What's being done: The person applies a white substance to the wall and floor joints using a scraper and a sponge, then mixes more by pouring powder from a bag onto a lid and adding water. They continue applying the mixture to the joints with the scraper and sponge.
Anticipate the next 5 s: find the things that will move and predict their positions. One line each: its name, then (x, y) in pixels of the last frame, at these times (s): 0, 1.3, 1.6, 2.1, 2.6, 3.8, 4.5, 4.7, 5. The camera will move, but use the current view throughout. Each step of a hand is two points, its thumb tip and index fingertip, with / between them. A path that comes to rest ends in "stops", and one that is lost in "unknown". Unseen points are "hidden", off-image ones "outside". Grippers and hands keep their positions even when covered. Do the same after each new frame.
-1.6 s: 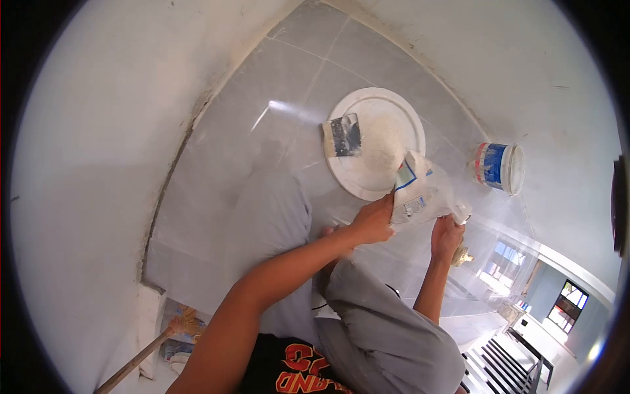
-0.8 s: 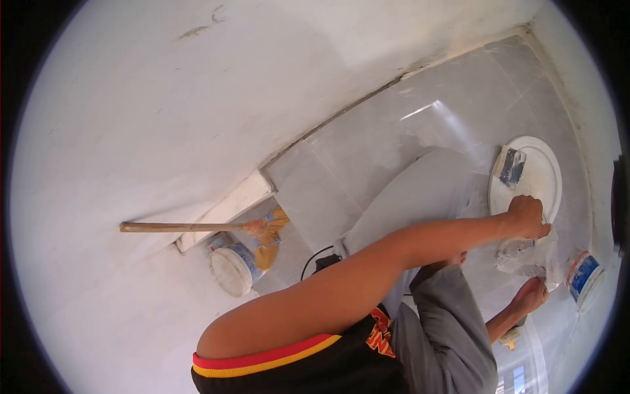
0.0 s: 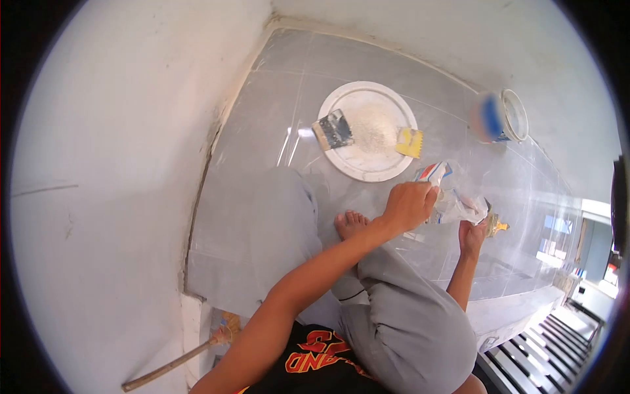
plastic bag of white powder: (451, 200) (474, 217) stops
yellow notched plastic scraper: (409, 143) (410, 140) (411, 129) (374, 114) (379, 105) (384, 107) (412, 122) (419, 123) (400, 110)
left hand: (437, 187)/(424, 198) (329, 127)/(315, 115) (324, 128)/(300, 118) (325, 129)/(318, 127) (321, 117)/(318, 115) (326, 123)/(316, 113) (338, 125)/(324, 114) (360, 123)/(353, 120) (338, 121)/(327, 113)
right hand: (470, 210)/(473, 195) (411, 143)/(429, 138) (415, 138)/(417, 141) (388, 126)/(387, 120) (391, 120)/(391, 117) (396, 117)/(395, 114) (413, 123)/(411, 125) (422, 126)/(424, 131) (407, 116)/(410, 118)

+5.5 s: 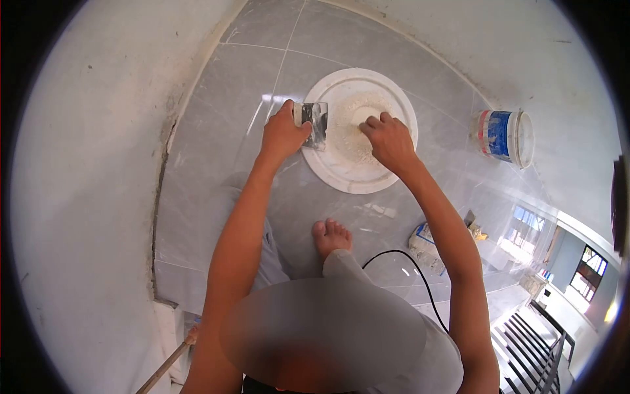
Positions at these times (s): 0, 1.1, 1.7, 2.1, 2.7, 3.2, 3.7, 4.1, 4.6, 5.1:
dark metal scraper: (313, 124) (346, 125) (381, 136) (354, 125) (368, 152) (381, 154) (373, 132) (365, 130) (306, 121) (300, 127)
yellow notched plastic scraper: (363, 128) (394, 134) (382, 154) (399, 149) (378, 148) (410, 136) (400, 147) (380, 131) (394, 174) (395, 178)
left hand: (308, 122)/(294, 108) (344, 132)/(345, 124) (373, 150)/(386, 144) (345, 133)/(365, 131) (360, 154)/(375, 155) (376, 170)/(394, 161) (366, 139)/(382, 136) (357, 134)/(374, 135) (317, 127)/(295, 101) (344, 172)/(345, 160)
right hand: (376, 134)/(370, 129) (404, 133)/(399, 135) (400, 155)/(394, 158) (419, 166)/(416, 161) (404, 145)/(401, 142) (419, 151)/(421, 144) (416, 165)/(419, 159) (407, 145)/(408, 144) (415, 174)/(420, 181) (508, 153)/(515, 150)

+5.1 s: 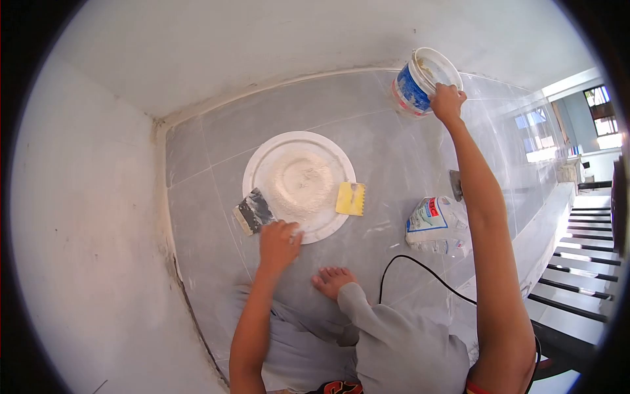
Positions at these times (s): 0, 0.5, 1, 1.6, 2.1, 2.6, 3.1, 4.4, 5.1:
small white bucket with blue label: (425, 82) (418, 116) (395, 139) stops
yellow sponge: hidden (416, 113) (416, 113) (410, 153) hidden hidden hidden (415, 130) (315, 184)
left hand: (299, 231)/(294, 221) (311, 243)/(309, 233) (307, 246)/(309, 237) (231, 279)/(226, 275) (217, 284)/(214, 280) (300, 384)/(293, 374) unknown
right hand: (432, 97)/(437, 88) (419, 134)/(423, 126) (390, 136)/(394, 134) (380, 140)/(379, 135) (384, 151)/(385, 143) (342, 203)/(345, 192) (311, 265)/(316, 254) (404, 130)/(394, 121) (304, 190)/(300, 187)

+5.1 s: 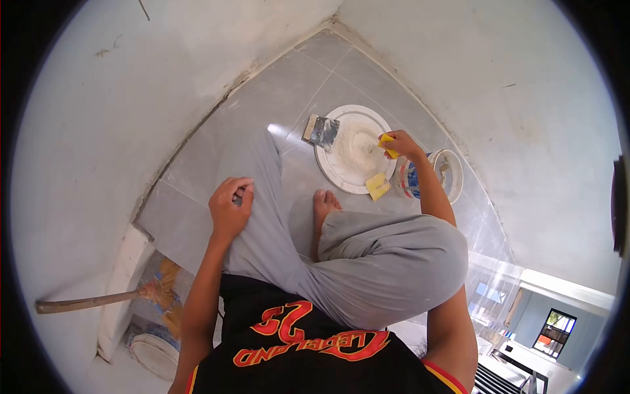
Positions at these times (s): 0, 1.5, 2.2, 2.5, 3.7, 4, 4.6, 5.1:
yellow sponge: (389, 146) (370, 140) (448, 181) hidden hidden hidden hidden hidden
left hand: (249, 185)/(249, 180) (248, 184)/(248, 180) (246, 186)/(246, 182) (245, 185)/(245, 183) (171, 214)/(151, 209) (171, 219)/(151, 217) (193, 172)/(177, 163) (201, 172)/(185, 161)
right hand: (382, 142)/(379, 139) (369, 143)/(373, 143) (439, 165)/(439, 167) (414, 180)/(412, 178) (428, 179)/(429, 177) (426, 183)/(427, 181) (426, 191)/(427, 188) (425, 192)/(426, 189)

